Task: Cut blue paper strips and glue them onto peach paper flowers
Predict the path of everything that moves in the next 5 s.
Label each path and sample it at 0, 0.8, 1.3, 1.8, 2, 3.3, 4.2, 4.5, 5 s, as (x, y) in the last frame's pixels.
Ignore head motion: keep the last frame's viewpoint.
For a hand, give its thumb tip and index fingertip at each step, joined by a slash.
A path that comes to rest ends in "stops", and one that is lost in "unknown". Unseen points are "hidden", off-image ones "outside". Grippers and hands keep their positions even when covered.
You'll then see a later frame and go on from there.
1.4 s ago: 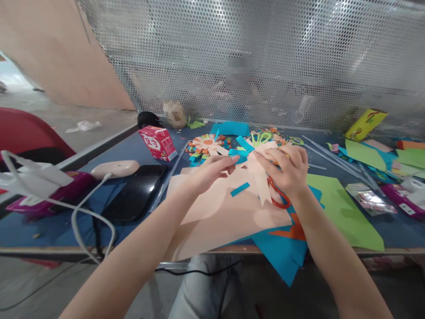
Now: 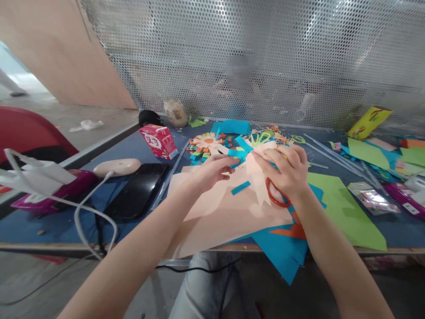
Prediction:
peach paper flower with orange center, green loops and blue strips: (256, 159) (250, 160) (246, 164) (247, 161) (253, 155) stops
left hand: (240, 159)/(236, 165) (223, 140)/(224, 140) (231, 147)/(231, 151) (220, 138)/(226, 139) (212, 137)/(216, 138) (241, 160)/(233, 163) (242, 160)/(236, 162) stops
right hand: (261, 160)/(251, 158) (255, 160)/(256, 160) (251, 166)/(252, 162) (253, 161)/(252, 161) (263, 157)/(254, 155) (260, 159)/(255, 159) (259, 165)/(248, 161) stops

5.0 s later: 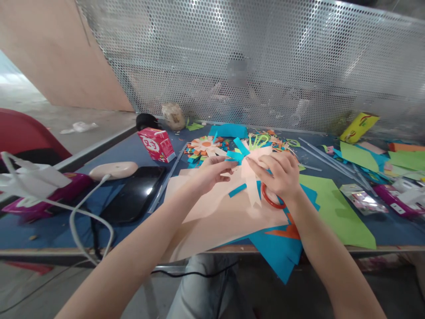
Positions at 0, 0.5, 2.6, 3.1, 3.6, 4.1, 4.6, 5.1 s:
peach paper flower with orange center, green loops and blue strips: (250, 161) (260, 147) (271, 148) (273, 153) (256, 157) (253, 158) (259, 145) (248, 152)
right hand: (254, 167)/(245, 164) (266, 151)/(264, 154) (267, 150)/(269, 152) (260, 162)/(252, 157) (258, 163)/(247, 158) (259, 161)/(247, 158) (264, 150)/(265, 151) (256, 156)/(259, 157)

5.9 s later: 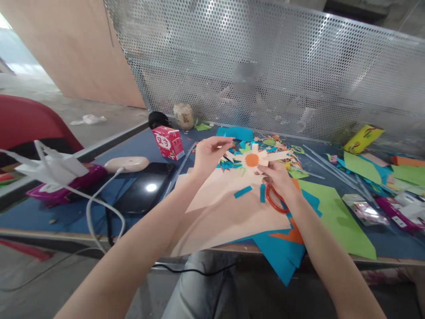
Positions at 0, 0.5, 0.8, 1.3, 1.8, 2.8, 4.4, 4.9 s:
peach paper flower with orange center, green loops and blue strips: (252, 159) (237, 174) (237, 178) stops
short blue paper strip: (242, 191) (242, 191) (242, 191) (242, 191) (242, 191) (242, 191) (247, 176) (243, 164)
yellow hot glue gun: hidden (282, 166) (282, 166) (282, 166) (282, 166) (282, 166) hidden (278, 150)
left hand: (232, 144)/(234, 141) (237, 151)/(236, 147) (240, 153)/(239, 148) (249, 167)/(248, 150) (249, 168)/(249, 157) (250, 191)/(255, 182) (249, 169)/(249, 169) (244, 160)/(239, 152)
right hand: (256, 166)/(257, 166) (250, 175)/(248, 169) (256, 170)/(252, 169) (251, 172)/(247, 159) (252, 171)/(249, 170) (332, 295)/(330, 307) unknown

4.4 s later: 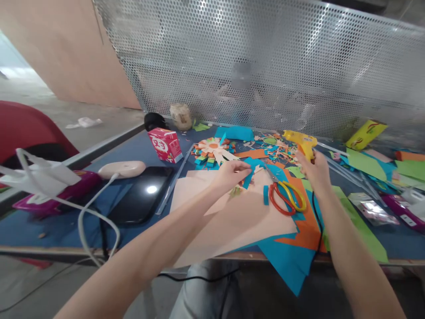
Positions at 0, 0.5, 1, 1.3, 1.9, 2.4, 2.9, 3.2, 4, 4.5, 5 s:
peach paper flower with orange center, green loops and blue strips: (236, 186) (236, 186) (236, 186) (236, 186) (236, 186) (236, 186) (236, 186) (236, 186) (238, 180) (237, 174) (246, 163)
short blue paper strip: (248, 178) (245, 166) (244, 166) (244, 166) (244, 166) (243, 164) (243, 165) (247, 169) (269, 162) (268, 163) (264, 176)
yellow hot glue gun: hidden (281, 151) (279, 152) (279, 152) (279, 152) (280, 151) (287, 152) (285, 164) stops
left hand: (251, 171)/(251, 171) (245, 162)/(239, 154) (244, 162)/(238, 152) (244, 162)/(238, 151) (243, 161)/(236, 150) (243, 161)/(235, 150) (245, 161)/(237, 152) (252, 167)/(242, 153) (238, 177)/(219, 170) (234, 173)/(228, 156) (245, 157)/(235, 144)

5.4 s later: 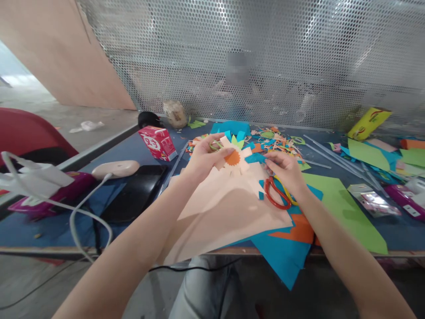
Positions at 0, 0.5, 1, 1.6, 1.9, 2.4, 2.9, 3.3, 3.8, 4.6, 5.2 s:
peach paper flower with orange center, green loops and blue strips: (232, 158) (238, 163) (243, 165) (243, 166) (244, 168) (238, 163) (236, 166) (239, 168) (239, 167) (245, 161) (254, 162)
short blue paper strip: (255, 159) (257, 157) (258, 159) (257, 175) (257, 176) (258, 156) (256, 159) (258, 161) (259, 160) (259, 160) (264, 170)
left hand: (234, 150)/(228, 136) (239, 158)/(235, 135) (233, 167)/(236, 151) (229, 173)/(231, 170) (229, 173)/(233, 165) (236, 158)/(228, 143) unknown
right hand: (264, 160)/(264, 159) (267, 161)/(266, 160) (271, 169)/(263, 165) (269, 179)/(263, 178) (266, 180)/(258, 174) (255, 179)/(250, 170) (256, 176)/(253, 170) (252, 177)/(252, 174) (252, 176)/(252, 172) (264, 169)/(261, 167) (269, 175)/(263, 172)

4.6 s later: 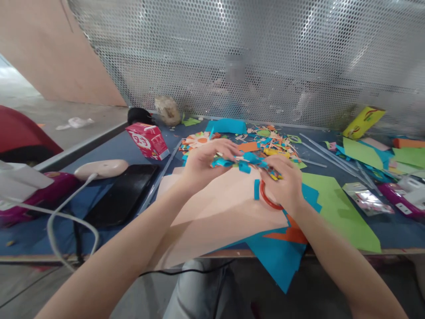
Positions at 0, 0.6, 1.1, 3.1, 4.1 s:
peach paper flower with orange center, green loops and blue strips: (239, 160) (248, 161) (245, 162) (243, 167) (239, 160)
short blue paper strip: (254, 159) (259, 169) (259, 170) (265, 166) hidden
left hand: (240, 167)/(233, 162) (242, 176)/(235, 176) (239, 169)/(233, 167) unknown

